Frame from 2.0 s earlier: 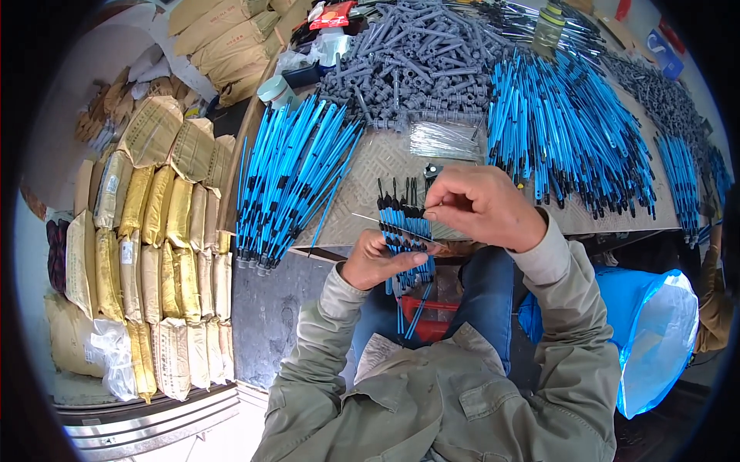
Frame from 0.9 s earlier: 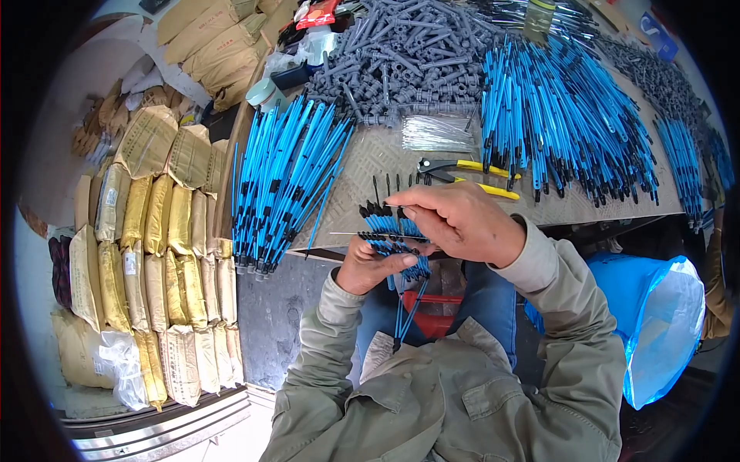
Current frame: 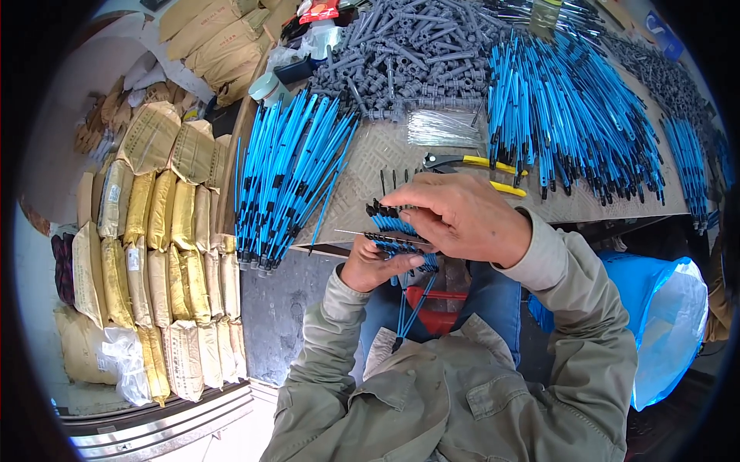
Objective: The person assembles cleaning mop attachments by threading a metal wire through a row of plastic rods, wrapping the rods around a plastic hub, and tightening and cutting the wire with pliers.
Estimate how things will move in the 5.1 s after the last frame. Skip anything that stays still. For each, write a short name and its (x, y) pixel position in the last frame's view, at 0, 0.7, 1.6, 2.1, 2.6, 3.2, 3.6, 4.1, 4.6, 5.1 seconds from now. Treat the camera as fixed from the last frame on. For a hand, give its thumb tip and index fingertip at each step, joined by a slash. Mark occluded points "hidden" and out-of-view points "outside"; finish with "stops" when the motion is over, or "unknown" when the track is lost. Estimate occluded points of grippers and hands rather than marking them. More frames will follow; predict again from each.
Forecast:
bundle of blue and black rods: (398, 240) (397, 234) (387, 238) (389, 242) (388, 240) (401, 231) (412, 243) (409, 251) (408, 258) (417, 260)
left hand: (419, 263)/(424, 241) (419, 262)/(424, 241) (409, 271)/(419, 248) (411, 275)/(413, 257) (411, 271)/(421, 246) (417, 265)/(428, 249) (422, 276)/(433, 256) (410, 280)/(426, 248) (418, 293)/(429, 268) (407, 331)/(421, 276)
right hand: (415, 217)/(396, 202) (409, 212)/(395, 196) (398, 226)/(377, 209) (393, 224)/(385, 209) (406, 220)/(416, 210) (451, 225)/(439, 190) (418, 235)/(394, 208) (414, 239)/(393, 211) (413, 247)/(393, 214) (417, 242)/(403, 212)

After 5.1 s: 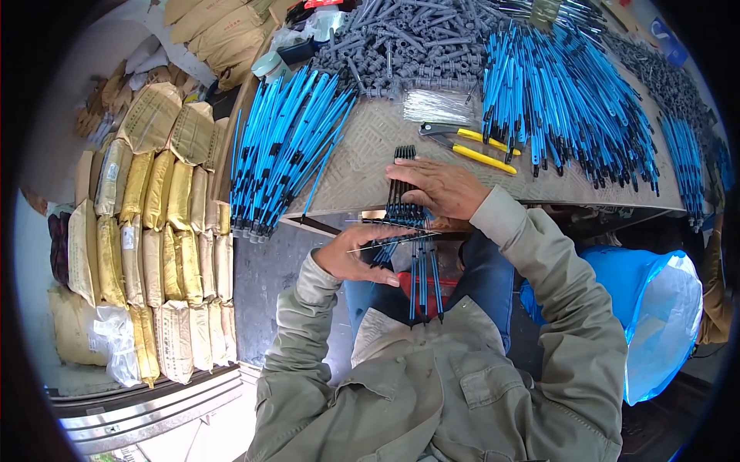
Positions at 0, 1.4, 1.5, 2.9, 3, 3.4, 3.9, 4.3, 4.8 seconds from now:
bundle of blue and black rods: (406, 219) (401, 220) (398, 219) (397, 229) (394, 228) (392, 229) (390, 231) (391, 232) (389, 243)
thin metal wire: hidden (401, 105) (401, 105) (407, 150) (405, 151) (401, 152) (394, 154) (388, 156) (383, 167)
left hand: (394, 291)/(409, 234) (384, 245)/(414, 187) (383, 244)/(413, 186) (377, 218)/(412, 184) (380, 212)/(411, 184) (374, 217)/(408, 185) (371, 219)/(404, 191) (370, 229)/(400, 195) (367, 243)/(399, 205)
right hand: (407, 203)/(394, 175) (408, 127)/(406, 118) (412, 111)/(413, 108) (439, 153)/(431, 148) (434, 152)/(428, 148) (429, 150)/(426, 146) (421, 153)/(413, 151) (413, 157)/(408, 151) (408, 165)/(408, 161)

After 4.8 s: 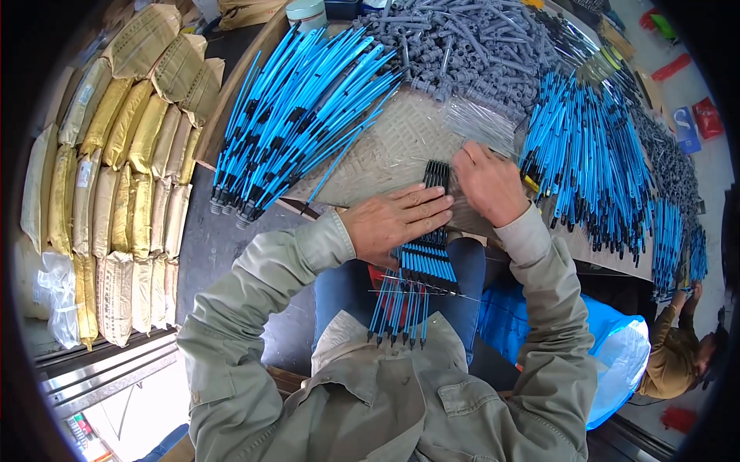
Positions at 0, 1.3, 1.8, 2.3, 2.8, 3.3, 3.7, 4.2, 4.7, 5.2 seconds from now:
bundle of blue and black rods: (424, 254) (425, 287) (417, 278) (447, 271) (469, 243) (457, 236) (490, 249) (497, 294) (506, 319) (495, 342)
thin metal wire: (437, 164) (429, 206) (436, 195) (456, 194) (473, 177) (460, 159) hidden hidden hidden hidden
left hand: (392, 245)/(450, 215) (421, 299)/(445, 232) (426, 281)/(455, 230) (439, 283)/(462, 216) (459, 253)/(463, 215) (449, 246)/(463, 206) (474, 268)/(493, 216) (483, 322)/(487, 309) (440, 87)/(444, 80) (473, 89)/(477, 69)
right hand: (468, 172)/(469, 168) (462, 331)/(467, 323) (429, 309)/(446, 302) (475, 293)/(478, 282) (519, 265)/(524, 240) (443, 257)/(455, 193) (486, 253)/(482, 212) (508, 288)/(497, 270) (505, 307)/(494, 293) (502, 326)/(491, 314)

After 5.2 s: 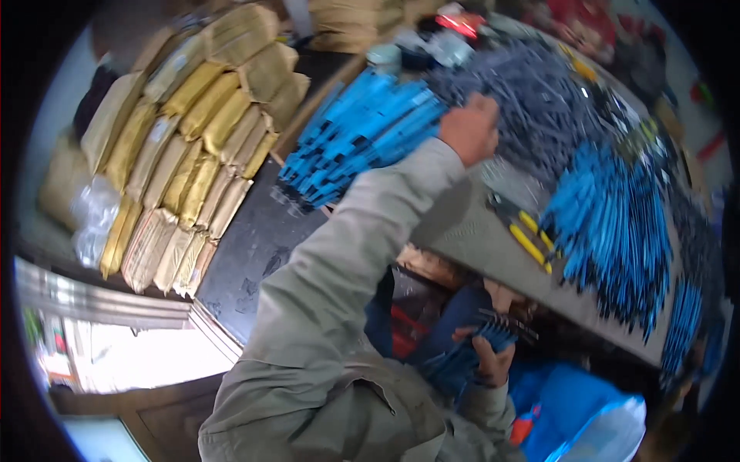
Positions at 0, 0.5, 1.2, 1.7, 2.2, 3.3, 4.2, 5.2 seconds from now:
bundle of blue and black rods: (472, 352) (489, 326) (503, 318) (503, 317) (495, 319) (505, 322) (501, 332) (493, 336)
gray plastic hub: hidden (475, 278) (500, 282) (501, 280) (496, 282) (497, 285) (497, 300) (481, 311)
left hand: (487, 128)/(491, 111) (467, 270)/(479, 263) (487, 275)/(498, 263) (496, 302)/(499, 264) (494, 302)/(496, 268) (491, 297)/(497, 275) (490, 305)/(502, 292) (474, 314)/(487, 305)
right hand: (480, 337)/(475, 326) (483, 317)/(475, 307) (491, 317)/(487, 304) (490, 314)/(491, 304) (482, 317)/(483, 310) (496, 317)/(507, 296) (502, 317)/(507, 303) (487, 327)/(485, 314)

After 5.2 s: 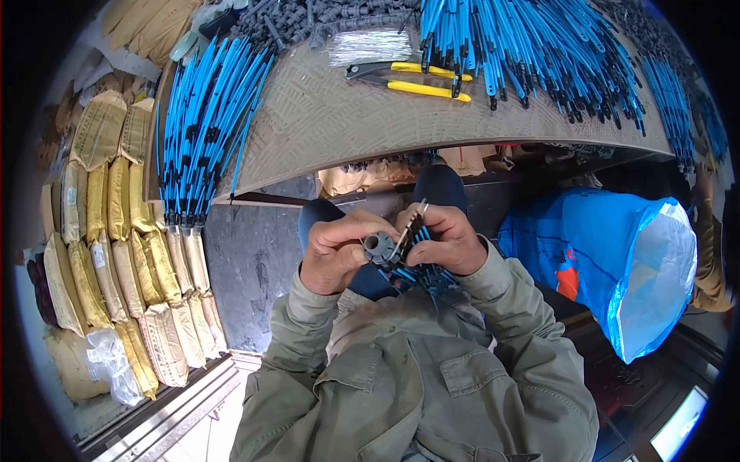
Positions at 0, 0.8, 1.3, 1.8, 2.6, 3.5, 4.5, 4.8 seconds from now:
bundle of blue and black rods: (421, 266) (411, 267) (418, 265) (415, 260) (409, 268) (440, 277) (441, 279) (428, 274)
gray plastic hub: (379, 247) (378, 261) (384, 256) (387, 265) (381, 278) (425, 283) (422, 264) (402, 252)
left hand: (365, 259)/(389, 232) (358, 270)/(384, 246) (367, 266)/(391, 241) (369, 269)/(389, 250) (361, 287)/(385, 260) (450, 305)/(434, 264) (421, 301)/(418, 232) (406, 276)/(403, 230)
right hand: (404, 259)/(396, 243) (401, 290)/(398, 258) (413, 270)/(411, 257) (408, 291)/(404, 261) (400, 299)/(399, 273) (443, 300)/(440, 271) (423, 300)/(446, 279) (401, 277)/(423, 262)

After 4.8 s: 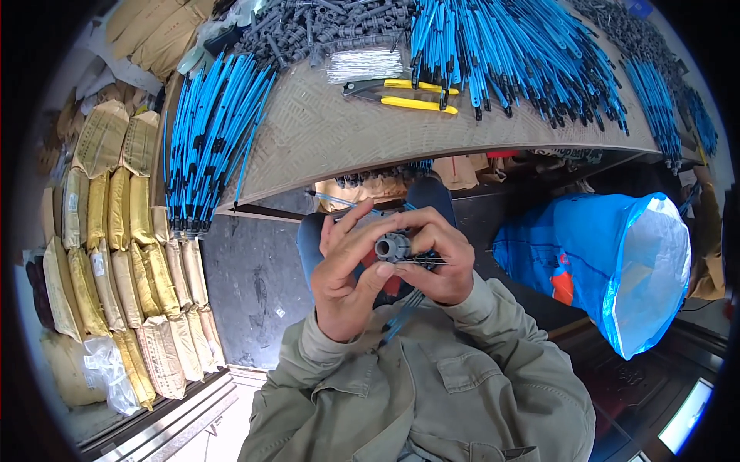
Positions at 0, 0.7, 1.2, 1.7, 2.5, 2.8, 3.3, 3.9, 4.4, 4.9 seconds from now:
bundle of blue and black rods: (416, 266) (405, 244) (399, 260) (415, 265) (404, 258) (401, 253) (407, 253) (383, 244) (378, 222) (379, 235)
gray plastic hub: (392, 247) (359, 227) (357, 233) (359, 234) (374, 222) (370, 196) (374, 189) (345, 218) (346, 215) (351, 225)
left hand: (396, 267)/(392, 227) (360, 243)/(362, 210) (360, 249)/(355, 216) (374, 248)/(358, 215) (393, 238)/(376, 210) (387, 216)/(372, 189) (390, 205)/(375, 180) (355, 231)/(351, 205) (357, 228)/(350, 199) (364, 237)/(356, 203)
right hand: (392, 270)/(411, 256) (390, 247)/(391, 230) (379, 262)/(378, 241) (384, 259)/(383, 240) (462, 286)/(421, 277) (455, 320)/(412, 321) (426, 311)/(403, 311) (382, 243)/(378, 216) (389, 229)/(387, 212) (392, 240)/(377, 205)

